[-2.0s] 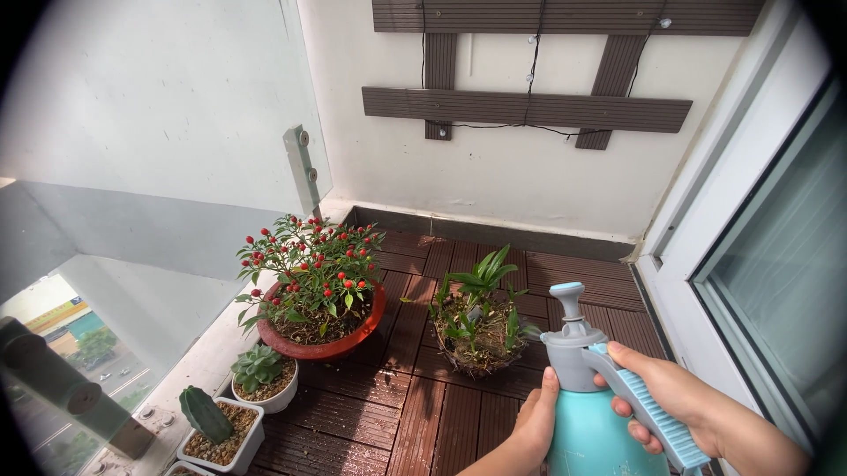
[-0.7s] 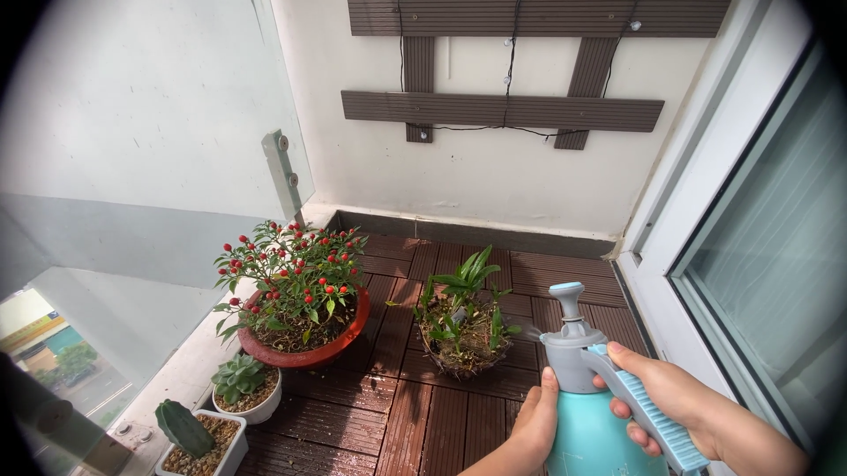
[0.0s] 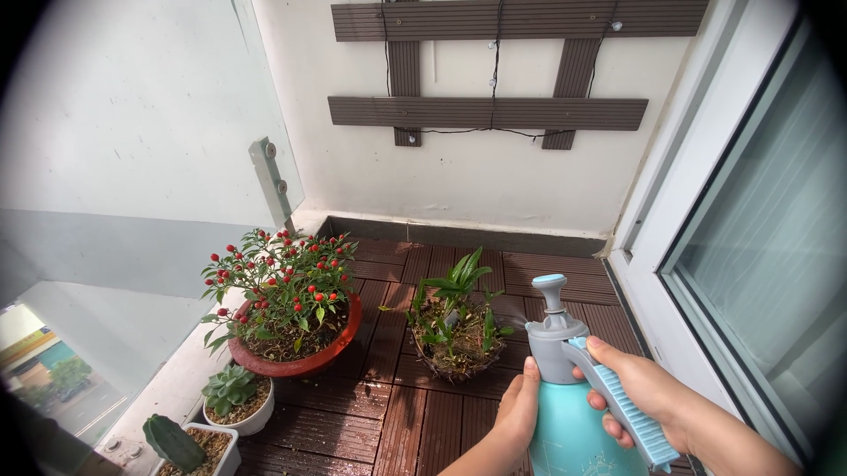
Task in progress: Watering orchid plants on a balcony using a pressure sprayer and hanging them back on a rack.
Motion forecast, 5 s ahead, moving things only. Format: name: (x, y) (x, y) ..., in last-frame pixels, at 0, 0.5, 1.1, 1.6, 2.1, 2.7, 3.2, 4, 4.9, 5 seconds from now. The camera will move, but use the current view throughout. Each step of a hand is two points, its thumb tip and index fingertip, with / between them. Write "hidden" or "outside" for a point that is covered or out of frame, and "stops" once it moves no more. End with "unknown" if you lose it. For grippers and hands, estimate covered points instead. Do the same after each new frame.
turquoise and grey pressure sprayer: (572, 397) (556, 402) (539, 416) (529, 408) (544, 399) (542, 406) (546, 397) (556, 408) (538, 372) (534, 376)
left hand: (528, 359)/(548, 384) (510, 366)/(533, 392) (492, 384)/(513, 395) (479, 375)/(502, 385) (498, 360)/(518, 374) (493, 364)/(512, 377) (495, 355)/(516, 368) (503, 369)/(522, 378) (467, 364)/(473, 381) (446, 366)/(446, 383)
right hand: (592, 336)/(572, 378) (570, 341)/(555, 385) (548, 354)/(538, 400) (537, 349)/(526, 393) (558, 338)/(542, 381) (552, 343)/(539, 387) (555, 332)/(544, 379) (570, 339)/(560, 391) (565, 324)/(548, 369) (561, 330)/(544, 373)

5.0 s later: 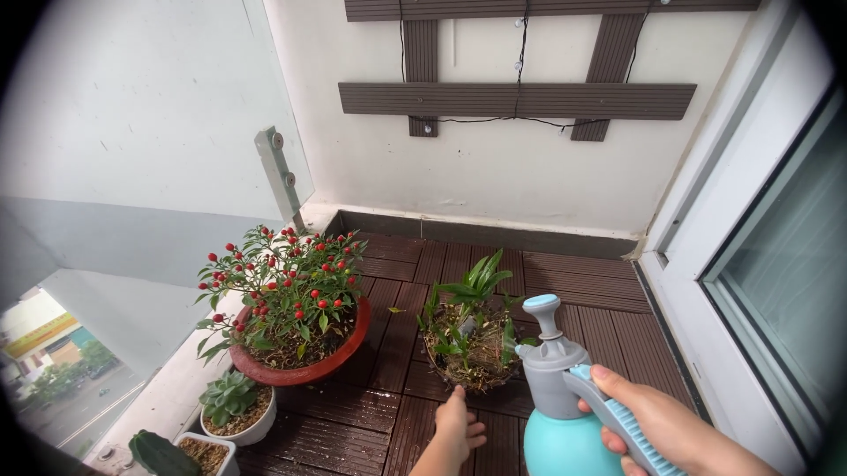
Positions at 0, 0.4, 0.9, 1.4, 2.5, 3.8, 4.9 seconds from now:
turquoise and grey pressure sprayer: (565, 416) (545, 426) (570, 428) (553, 428) (548, 455) (558, 456) (555, 462)
orchid plant in dark pot: (471, 342) (468, 342) (469, 342) (471, 286) (492, 333) (467, 381) (456, 372)
left hand: (460, 384)/(459, 402) (449, 373)/(426, 377) (444, 370)/(428, 369) (435, 308)/(417, 314) (470, 375)/(445, 365) (419, 398)/(406, 395) (440, 408)/(415, 414)
right hand: (599, 364)/(576, 412) (577, 386)/(557, 439) (603, 392)/(580, 439) (597, 397)/(565, 444) (601, 411)/(564, 460) (608, 408)/(574, 465) (602, 427)/(568, 467)

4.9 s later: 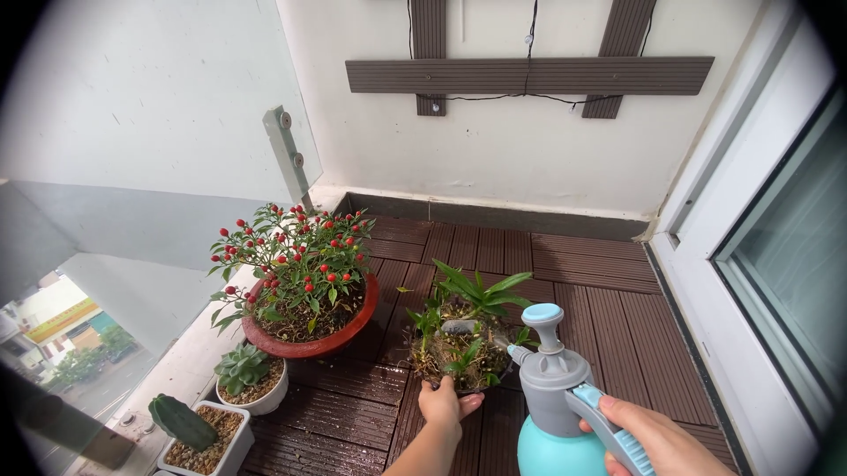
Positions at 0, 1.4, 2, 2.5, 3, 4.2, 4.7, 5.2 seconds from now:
turquoise and grey pressure sprayer: (561, 424) (612, 432) (632, 428) (609, 456) (617, 441) (571, 461) (581, 428) (551, 444)
orchid plant in dark pot: (463, 345) (476, 335) (470, 340) (476, 333) (470, 336) (479, 341) (473, 342) (464, 329)
left hand: (447, 380)/(423, 386) (438, 357)/(417, 354) (434, 366)/(409, 360) (451, 364)/(424, 363) (449, 368)/(420, 366) (454, 372)/(424, 367) (450, 375)/(421, 373) (441, 363)/(415, 366)
right hand: (608, 390)/(573, 430) (674, 395)/(627, 435) (693, 389)/(644, 429) (664, 414)/(627, 458) (671, 402)/(628, 444) (613, 419)/(582, 460) (627, 397)/(592, 431) (596, 404)/(567, 444)

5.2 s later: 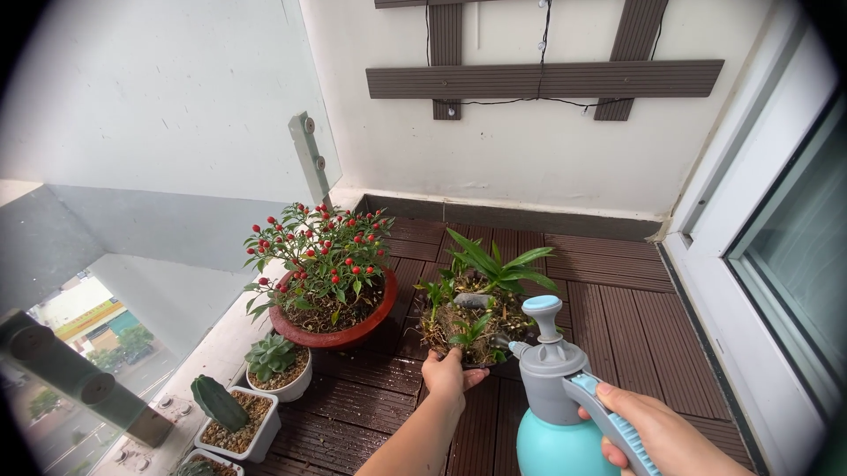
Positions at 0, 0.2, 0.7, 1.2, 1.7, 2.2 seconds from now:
turquoise and grey pressure sprayer: (560, 418) (566, 402) (554, 397) (566, 391) (565, 412) (564, 400)
right hand: (602, 381)/(574, 419) (606, 371)/(578, 405) (597, 361)/(567, 397) (609, 359)/(583, 396) (611, 371)/(581, 413) (609, 367)/(581, 402)

